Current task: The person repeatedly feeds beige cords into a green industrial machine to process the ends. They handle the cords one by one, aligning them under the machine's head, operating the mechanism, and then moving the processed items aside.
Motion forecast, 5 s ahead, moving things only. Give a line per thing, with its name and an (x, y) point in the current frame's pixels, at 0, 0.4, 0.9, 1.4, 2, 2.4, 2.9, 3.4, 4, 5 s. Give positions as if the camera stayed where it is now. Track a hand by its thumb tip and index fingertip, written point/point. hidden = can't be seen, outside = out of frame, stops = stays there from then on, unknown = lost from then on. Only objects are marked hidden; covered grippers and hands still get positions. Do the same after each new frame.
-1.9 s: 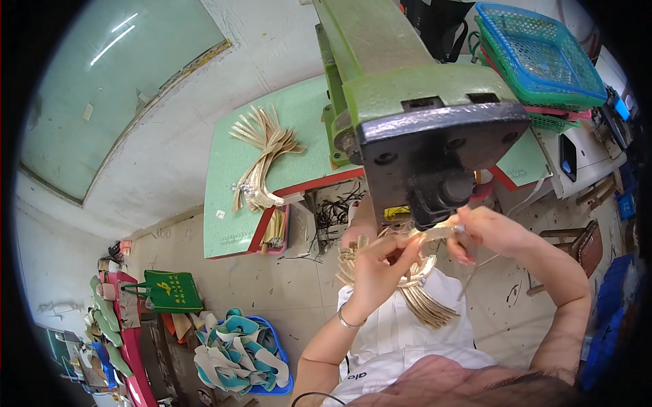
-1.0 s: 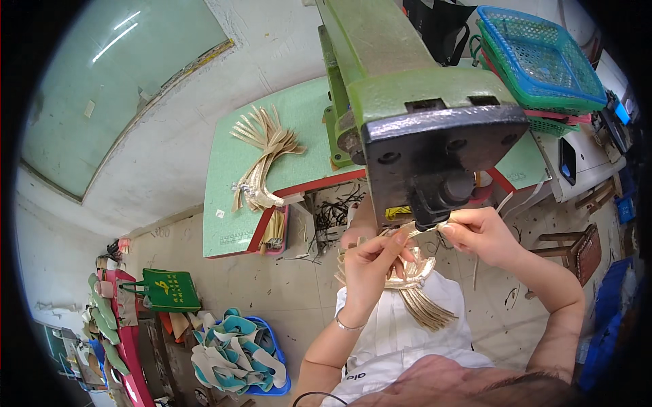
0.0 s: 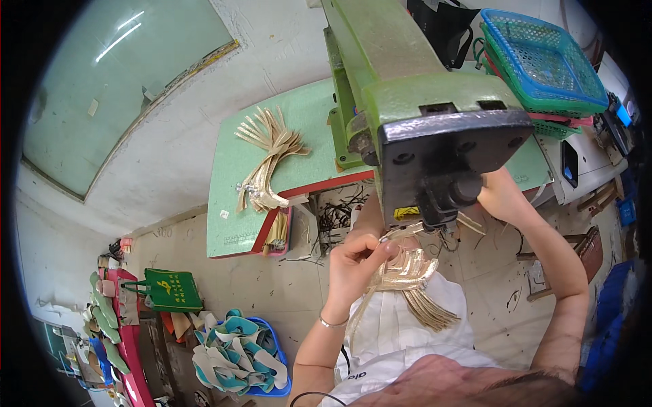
gold forked strap: (410, 230) (410, 230) (394, 237) (383, 238) (395, 237) (254, 183) (259, 185) hidden hidden hidden
gold forked strap: hidden hidden hidden hidden hidden hidden hidden (377, 275) (432, 228) (399, 231)
left hand: (388, 245)/(387, 251) (401, 240)/(402, 245) (369, 255)/(376, 260) (346, 255)/(349, 254) (373, 252)/(382, 257) (242, 177)/(255, 185) (295, 165)/(282, 157) (376, 264)/(372, 255) (413, 243)/(419, 257) (336, 260)/(330, 244)
right hand: (453, 187)/(448, 179) (481, 178)/(444, 201) (441, 222)/(434, 225) (416, 235)/(416, 235) (417, 238)/(419, 251) (409, 253)/(412, 264) (385, 281)/(385, 272) (386, 280)/(390, 267) (446, 218)/(440, 202) (441, 213)/(422, 195)

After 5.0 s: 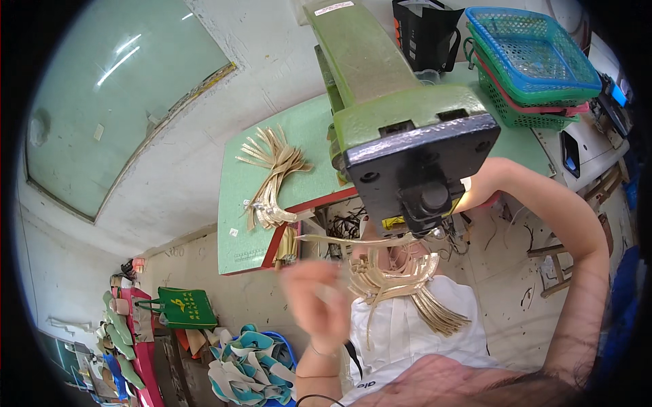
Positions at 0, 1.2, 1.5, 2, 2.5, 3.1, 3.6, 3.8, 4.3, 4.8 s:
gold forked strap: (399, 240) (421, 272) (434, 241) (430, 237) (396, 247) (407, 240) (410, 239) (402, 243) (385, 249) (409, 244)
left hand: (337, 272)/(331, 257) (418, 291)/(426, 295) (411, 256)/(418, 263) (406, 248)/(415, 252) (379, 256)/(382, 255) (392, 254)/(390, 263) (397, 250)/(399, 250) (380, 260)/(384, 261) (346, 273)/(355, 270) (398, 247)/(398, 256)
right hand: (439, 220)/(420, 204) (423, 278)/(417, 276) (452, 214)/(447, 250) (450, 233)/(449, 248) (419, 235)/(417, 224) (459, 202)/(454, 207) (467, 210)/(448, 212) (451, 222)/(443, 224) (419, 242)/(417, 243) (428, 242)/(431, 250)

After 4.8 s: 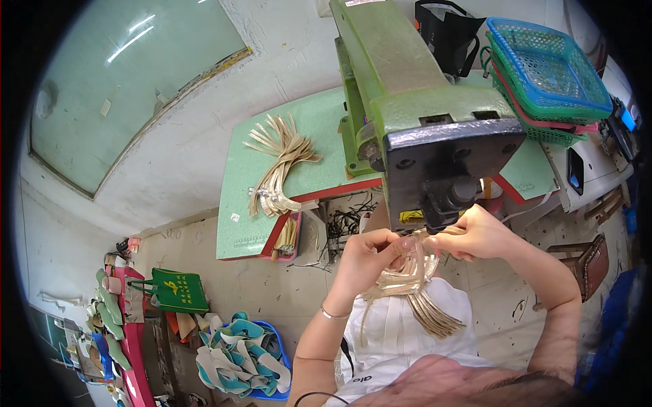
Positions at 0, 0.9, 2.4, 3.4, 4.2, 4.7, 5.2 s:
gold forked strap: (418, 240) (268, 146) hidden hidden hidden hidden hidden
gold forked strap: hidden hidden (402, 243) (396, 239) (389, 255) (435, 246) (441, 235)
left hand: (407, 242)/(405, 252) (258, 161)/(262, 166) (377, 245)/(386, 251) (437, 260)/(438, 248) (372, 265)/(383, 273) (419, 261)/(419, 258) (412, 243)/(411, 250)
right hand: (436, 240)/(438, 249) (404, 273)/(403, 268) (446, 214)/(428, 192) (430, 238)/(415, 212) (417, 268)/(415, 261) (451, 239)/(456, 266) (457, 238)/(458, 250)

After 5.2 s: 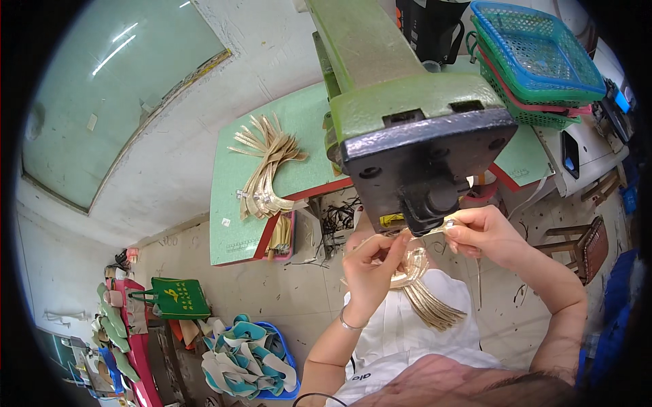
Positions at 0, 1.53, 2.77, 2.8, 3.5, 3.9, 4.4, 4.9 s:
gold forked strap: (432, 230) (457, 210) (371, 242) (374, 244) (357, 240) (261, 188) hidden hidden
left hand: (402, 240)/(402, 247) (400, 244)/(400, 244) (327, 266)/(333, 271) (333, 259)/(337, 263) (334, 259)/(346, 257) (266, 159)/(247, 160) (360, 269)/(349, 258) (362, 274)/(359, 261)
right hand: (449, 232)/(451, 244) (487, 205)/(465, 194) (412, 242)/(407, 237) (412, 241)/(408, 236) (412, 240)/(410, 253) (397, 276)/(395, 269) (388, 283)/(388, 277) (387, 263)/(385, 259)

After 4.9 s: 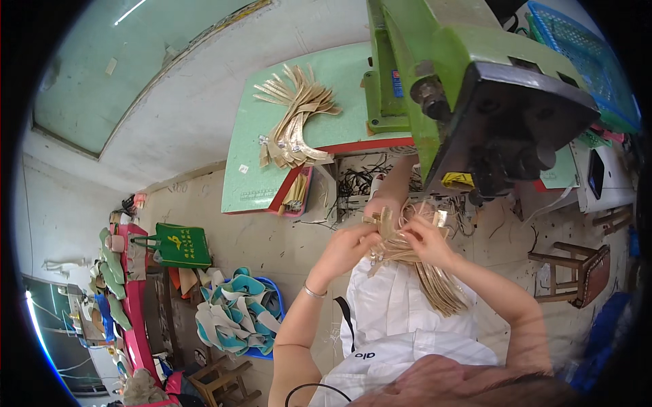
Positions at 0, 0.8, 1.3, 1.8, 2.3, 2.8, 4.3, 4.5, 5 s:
gold forked strap: (392, 240) (496, 214) (465, 212) (432, 210) (402, 204) (394, 192) (460, 211) (424, 210) (441, 214)
left hand: (381, 242)/(379, 228) (394, 266)/(392, 260) (434, 222)/(435, 225) (402, 210)/(407, 217) (350, 181)/(360, 182) (447, 213)/(456, 214) (428, 214)/(436, 220) (404, 221)/(414, 222) (428, 212)/(430, 219)
right hand: (406, 236)/(404, 230) (475, 173)/(473, 169) (486, 204)/(488, 189) (476, 189)/(467, 166) (478, 192)/(480, 172) (463, 208)/(448, 173) (474, 210)/(474, 216) (457, 213)/(452, 203) (467, 210)/(477, 200)

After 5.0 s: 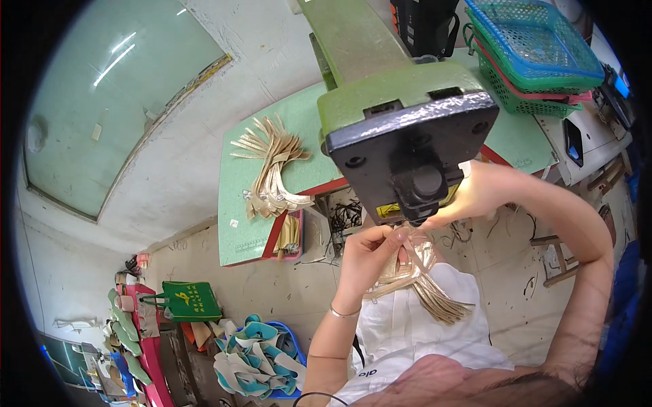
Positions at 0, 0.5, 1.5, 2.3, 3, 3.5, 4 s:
gold forked strap: (411, 234) (392, 234) (409, 236) (258, 153) (260, 188) stops
gold forked strap: hidden hidden hidden hidden (382, 289) (433, 226) (406, 234)
left hand: (401, 234)/(406, 240) (359, 254)/(373, 265) (396, 238)/(390, 237) (243, 145)/(245, 151) (374, 297)/(364, 291) (413, 238)/(423, 245) (381, 236)/(393, 243)
right hand: (435, 225)/(446, 212) (441, 182)/(441, 218) (421, 231)/(438, 232) (399, 275)/(397, 268) (393, 287)/(395, 282) (450, 218)/(451, 204) (440, 205)/(420, 186)

